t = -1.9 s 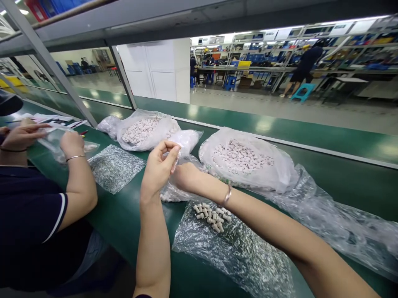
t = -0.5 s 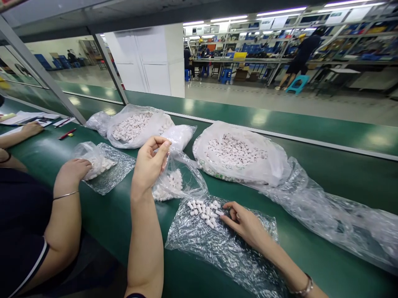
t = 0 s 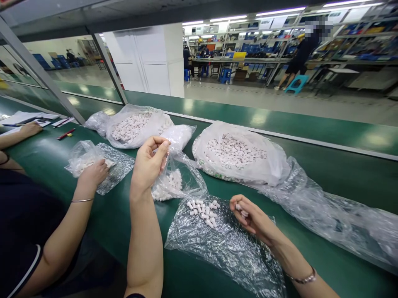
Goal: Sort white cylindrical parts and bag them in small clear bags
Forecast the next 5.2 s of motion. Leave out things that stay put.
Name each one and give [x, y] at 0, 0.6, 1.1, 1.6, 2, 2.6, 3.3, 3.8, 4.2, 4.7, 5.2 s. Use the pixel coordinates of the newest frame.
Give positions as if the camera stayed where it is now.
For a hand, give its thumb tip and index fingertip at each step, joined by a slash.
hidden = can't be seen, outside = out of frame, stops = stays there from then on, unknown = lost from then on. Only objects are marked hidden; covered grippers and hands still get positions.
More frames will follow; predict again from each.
small clear bag of white parts: [175, 178] [175, 178] [175, 178] [174, 178] [174, 179] [162, 185] [170, 179] stops
small bunch of white cylindrical parts: [240, 209] [239, 202] [217, 207] [234, 210] [227, 215] hidden hidden hidden hidden hidden hidden
small bunch of white cylindrical parts: hidden hidden hidden hidden hidden hidden [211, 221] [209, 222] [223, 218] [214, 210] [219, 216]
right hand: [240, 199]/[230, 203] [238, 196]/[230, 199] [213, 207]/[211, 201] [224, 205]/[223, 214] [218, 212]/[218, 216] [173, 177]/[174, 174] [213, 220]/[216, 219] [212, 220]/[216, 221] [224, 219]/[222, 226] [208, 209]/[212, 211] [209, 214]/[209, 215]

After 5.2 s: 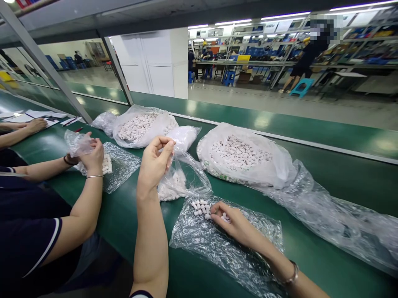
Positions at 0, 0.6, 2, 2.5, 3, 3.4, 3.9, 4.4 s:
small clear bag of white parts: [179, 179] [179, 179] [165, 184] [172, 177] stops
small bunch of white cylindrical parts: [224, 217] [234, 214] hidden hidden hidden hidden hidden hidden
small bunch of white cylindrical parts: hidden [200, 207] [200, 207] [200, 207] [217, 196] [205, 210] [204, 209] [223, 206]
right hand: [214, 215]/[214, 216] [229, 199]/[224, 209] [170, 172]/[169, 167] [212, 196]/[209, 195] [216, 198]/[212, 197] [204, 214]/[204, 208] [203, 210]/[204, 209] [216, 191]/[214, 204]

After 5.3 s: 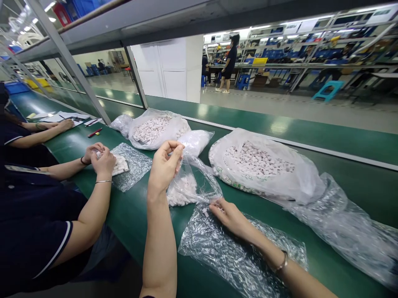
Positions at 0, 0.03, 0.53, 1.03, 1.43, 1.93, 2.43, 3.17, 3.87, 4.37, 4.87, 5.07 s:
small clear bag of white parts: [190, 182] [190, 181] [186, 183] [176, 187] [183, 184] [178, 185] [167, 222] [238, 294] [225, 262] [210, 260] [220, 258] [214, 257]
small bunch of white cylindrical parts: [213, 204] [214, 206] [228, 206] hidden hidden hidden hidden hidden hidden hidden hidden hidden
left hand: [185, 144]/[182, 147] [186, 143]/[182, 147] [188, 143]/[185, 149] [179, 143]/[179, 147] [183, 142]/[183, 147] [169, 155]/[168, 155] [122, 157]/[125, 153] [173, 226]/[176, 231] unknown
right hand: [211, 206]/[213, 210] [209, 208]/[210, 208] [214, 208]/[211, 203] [182, 179]/[179, 175] [210, 192]/[208, 185] [210, 145]/[211, 150] [249, 171]/[234, 169] [340, 231]/[330, 264] [220, 225]/[212, 235] [220, 239]/[203, 217] [244, 239]/[212, 199] [234, 246]/[211, 197]

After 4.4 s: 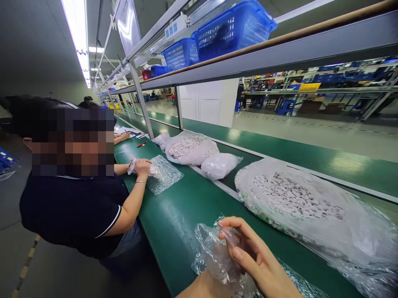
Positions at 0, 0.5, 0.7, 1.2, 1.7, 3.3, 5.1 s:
small clear bag of white parts: [223, 258] [232, 259] [226, 260] [223, 259] [231, 268] [213, 271] hidden
right hand: [233, 242]/[221, 226] [252, 245]/[231, 213] [244, 251]/[230, 212] [253, 214]/[228, 202] [224, 227]/[213, 213] [221, 241]/[217, 244] unknown

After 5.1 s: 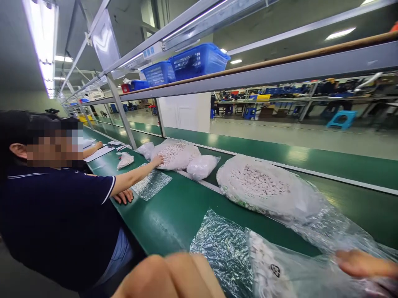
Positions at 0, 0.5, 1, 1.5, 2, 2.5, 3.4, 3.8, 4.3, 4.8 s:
handful of white cylindrical parts: hidden hidden hidden hidden hidden hidden [223, 220] [215, 219] [204, 222] [202, 224]

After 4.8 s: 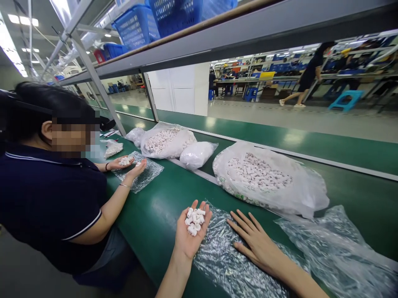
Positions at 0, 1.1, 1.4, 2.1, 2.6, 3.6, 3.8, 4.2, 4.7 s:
handful of white cylindrical parts: [195, 220] [211, 223] [214, 226] [215, 227] [214, 228] [214, 228] [215, 229] [221, 238] [211, 226]
few white cylindrical parts: hidden hidden hidden hidden [232, 216] [228, 222] [228, 218] [232, 227] [238, 215]
left hand: [189, 208]/[194, 201] [205, 208]/[215, 205] [209, 209]/[220, 207] [211, 211]/[222, 210] [212, 212]/[225, 210] [212, 213]/[222, 211] [212, 212]/[223, 212] [221, 218]/[232, 219] [210, 212]/[216, 213]
right hand: [234, 244]/[226, 220] [228, 219]/[226, 216] [229, 220]/[230, 220] [234, 225]/[220, 213] [235, 220]/[229, 213] [231, 227]/[227, 223] [232, 220]/[230, 218] [226, 225]/[228, 226] [236, 209]/[231, 213]

